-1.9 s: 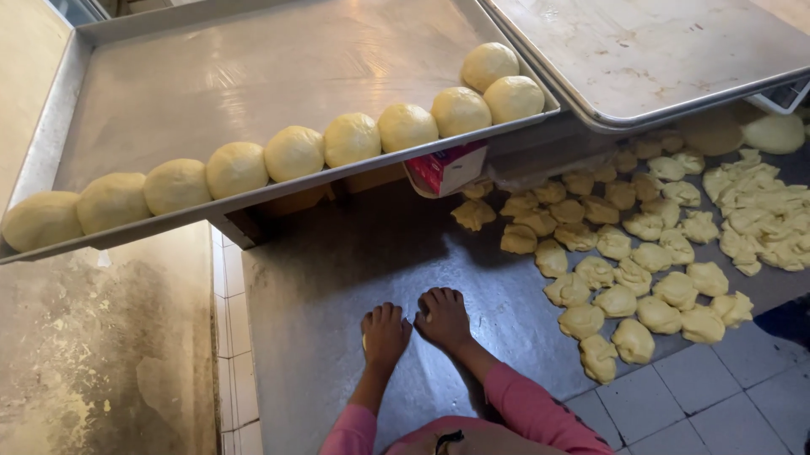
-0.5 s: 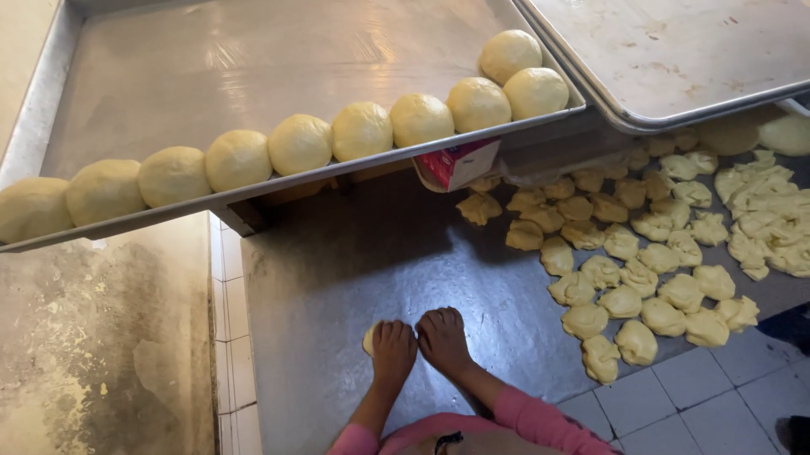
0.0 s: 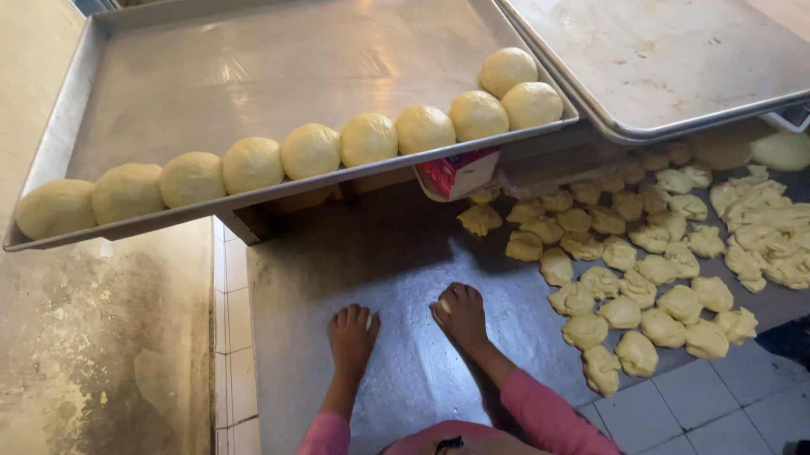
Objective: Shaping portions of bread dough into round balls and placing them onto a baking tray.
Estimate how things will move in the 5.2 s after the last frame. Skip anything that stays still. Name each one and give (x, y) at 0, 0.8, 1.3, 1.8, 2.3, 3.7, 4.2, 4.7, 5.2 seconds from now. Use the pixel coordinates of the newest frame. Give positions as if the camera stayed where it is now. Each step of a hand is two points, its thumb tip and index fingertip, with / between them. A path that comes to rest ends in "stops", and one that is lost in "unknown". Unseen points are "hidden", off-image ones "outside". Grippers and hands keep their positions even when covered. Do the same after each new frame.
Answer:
smooth dough ball: (358, 325) (371, 411) (365, 348) (382, 375) (374, 387) (370, 377) (380, 342) (382, 358) (380, 361)
smooth dough ball: (451, 307) (474, 390) (461, 340) (448, 346) (468, 361) (474, 347) (450, 323) (452, 348) (471, 336)
left hand: (377, 316)/(366, 311) (392, 422)/(386, 397) (388, 346)/(377, 331) (418, 364)/(414, 357) (393, 405)/(392, 385) (385, 386)/(381, 368) (413, 330)/(405, 323) (409, 363)/(409, 352) (395, 367)/(393, 349)
right hand: (432, 306)/(441, 299) (463, 399)/(453, 387) (447, 334)/(453, 322) (423, 352)/(433, 346) (454, 389)/(454, 371) (469, 357)/(464, 342) (435, 325)/(438, 319) (433, 364)/(433, 356) (464, 345)/(461, 332)

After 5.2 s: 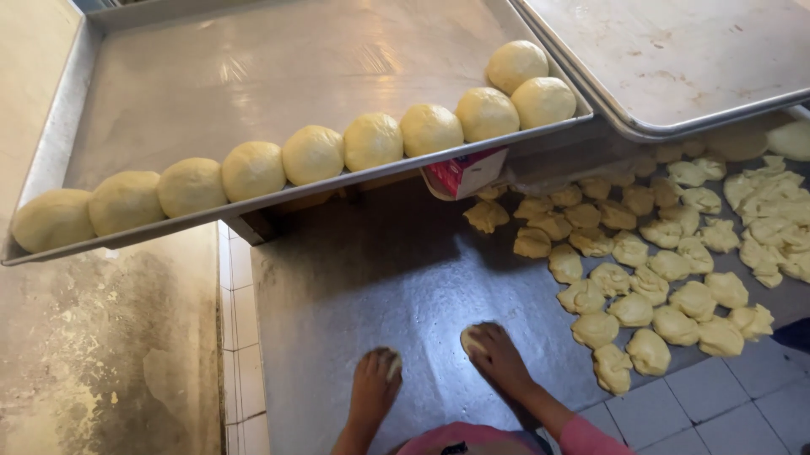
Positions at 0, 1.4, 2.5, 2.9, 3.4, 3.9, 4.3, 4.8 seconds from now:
smooth dough ball: (385, 365) (377, 362) (391, 342) (388, 386) (368, 383) (374, 356) (392, 378) (387, 390)
smooth dough ball: (477, 340) (472, 343) (458, 330) (470, 373) (487, 365) (474, 345) (469, 363) (488, 362)
left hand: (400, 371)/(398, 354) (391, 375)/(386, 353) (413, 356)/(407, 328) (413, 404)/(407, 384) (385, 394)/(380, 373) (395, 360)/(386, 342) (431, 379)/(425, 366) (405, 402)/(403, 389)
right hand: (469, 349)/(466, 336) (464, 362)/(464, 341) (447, 343)/(440, 323) (460, 401)/(459, 378) (474, 384)/(470, 362) (459, 357)/(462, 336) (445, 385)/(448, 366) (473, 394)/(474, 372)

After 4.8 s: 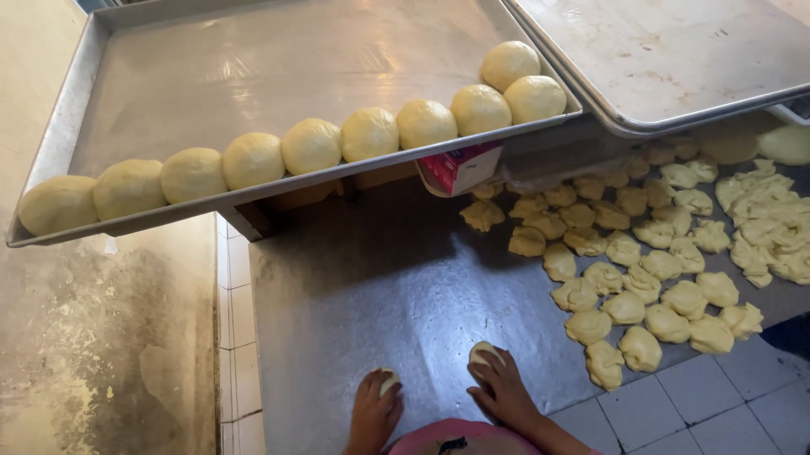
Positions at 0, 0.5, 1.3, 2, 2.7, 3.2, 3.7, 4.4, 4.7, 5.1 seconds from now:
smooth dough ball: (383, 384) (369, 352) (377, 374) (370, 372) (372, 366) (360, 354) (374, 345) (374, 354) stops
smooth dough ball: (483, 358) (481, 324) (476, 352) (480, 352) (471, 349) (474, 331) (460, 325) (444, 321) (464, 342) (442, 316)
left hand: (401, 397)/(399, 384) (384, 351)/(376, 337) (392, 387)/(391, 370) (388, 387)/(384, 371) (389, 380)/(385, 363) (376, 356)/(367, 341) (391, 344)/(389, 334) (391, 351)/(391, 341) stops
right hand: (469, 390)/(469, 368) (469, 334)/(474, 320) (464, 369)/(463, 348) (471, 377)/(469, 354) (459, 373)/(455, 356) (461, 344)/(463, 325) (445, 327)/(449, 321) (427, 320)/(428, 315) (449, 363)/(442, 355) (422, 328)/(424, 313)

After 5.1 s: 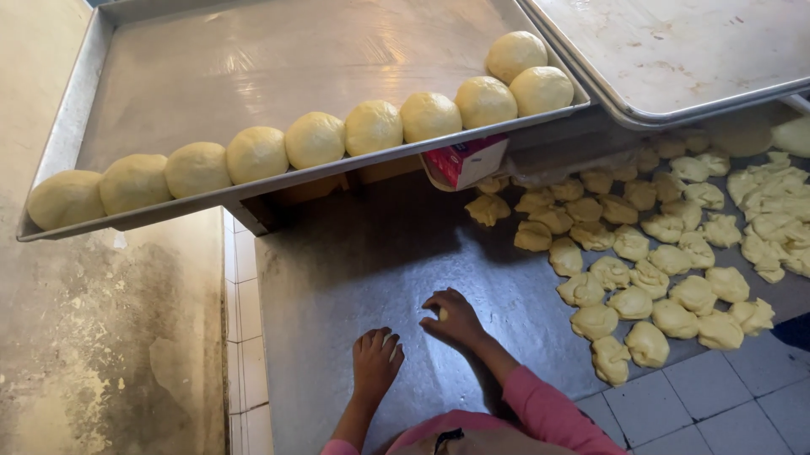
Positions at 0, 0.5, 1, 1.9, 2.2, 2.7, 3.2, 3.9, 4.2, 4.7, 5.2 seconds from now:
smooth dough ball: (447, 312) (461, 309) (475, 320) (459, 324) (472, 347) (447, 351) (434, 318) (443, 325) (434, 345) (441, 327) (454, 347)
left hand: (398, 346)/(395, 336) (397, 349)/(395, 339) (396, 349)/(394, 338) (453, 321)/(454, 304) (477, 330)/(487, 323) (440, 337)/(452, 325) (422, 304)/(435, 296) (435, 291)/(447, 289) (427, 338)/(433, 325) (428, 303)/(441, 296) (453, 336)/(457, 323)
right hand: (427, 324)/(429, 309) (441, 316)/(448, 290) (470, 326)/(473, 307) (453, 320)/(452, 313) (473, 344)/(474, 326) (444, 347)/(438, 334) (429, 322)/(427, 316) (433, 298)/(434, 294) (429, 340)/(423, 334) (442, 318)/(442, 310) (449, 345)/(447, 331)

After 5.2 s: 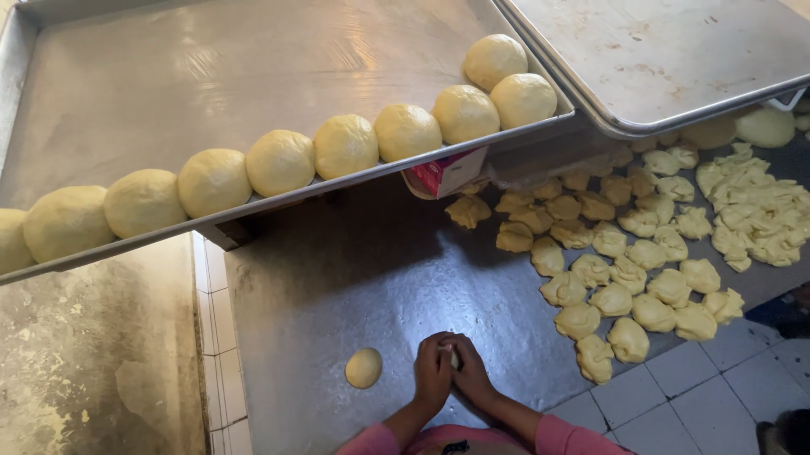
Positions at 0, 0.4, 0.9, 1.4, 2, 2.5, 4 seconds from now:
smooth dough ball: (363, 368) (363, 368) (363, 368) (365, 372) (363, 377) (398, 277) hidden
smooth dough ball: (448, 358) (422, 336) (434, 359) (427, 355) (430, 81) stops
lumpy dough portion: (563, 289) (563, 289) (563, 289) (563, 289) (563, 289) (563, 289) (552, 271)
lumpy dough portion: (577, 320) (577, 320) (577, 320) (577, 320) (577, 320) (577, 320) (569, 297)
left hand: (447, 348)/(450, 334) (413, 329)/(421, 316) (431, 351)/(431, 333) (368, 393)/(381, 350) (359, 386)/(373, 364) (403, 290)/(419, 230) (489, 148)/(509, 101)
right hand: (443, 357)/(440, 342) (416, 341)/(417, 335) (432, 374)/(429, 341) (425, 366)/(416, 347) (418, 81)/(433, 44) (482, 62)/(493, 5) (555, 284)/(553, 273)

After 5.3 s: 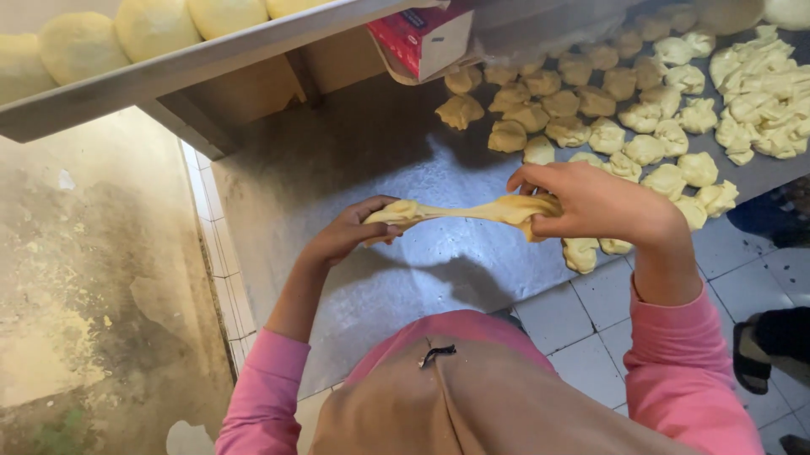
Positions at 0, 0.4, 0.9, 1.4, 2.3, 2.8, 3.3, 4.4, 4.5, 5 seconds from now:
lumpy dough portion: (394, 216) (320, 192) (369, 248) (372, 268) (359, 280) (368, 254) (367, 260) (365, 284) (372, 283) (349, 274)
lumpy dough portion: (528, 211) (544, 190) (437, 233) (432, 254) (460, 258) (457, 226) (436, 235) (472, 261) (456, 266) (472, 248)
left hand: (393, 232)/(403, 207) (304, 213)/(315, 178) (389, 268)/(368, 228) (385, 282)/(377, 256) (361, 298)/(360, 271) (379, 256)/(367, 240) (405, 249)/(392, 231) (380, 303)/(375, 277) (408, 295)/(397, 278) (360, 282)/(351, 262)
right hand: (535, 230)/(518, 192) (573, 204)/(547, 166) (460, 277)/(441, 231) (421, 281)/(412, 262) (461, 273)/(451, 257) (449, 231)/(452, 211) (417, 239)/(421, 223) (460, 293)/(462, 267) (435, 297)/(439, 280) (467, 258)/(465, 238)

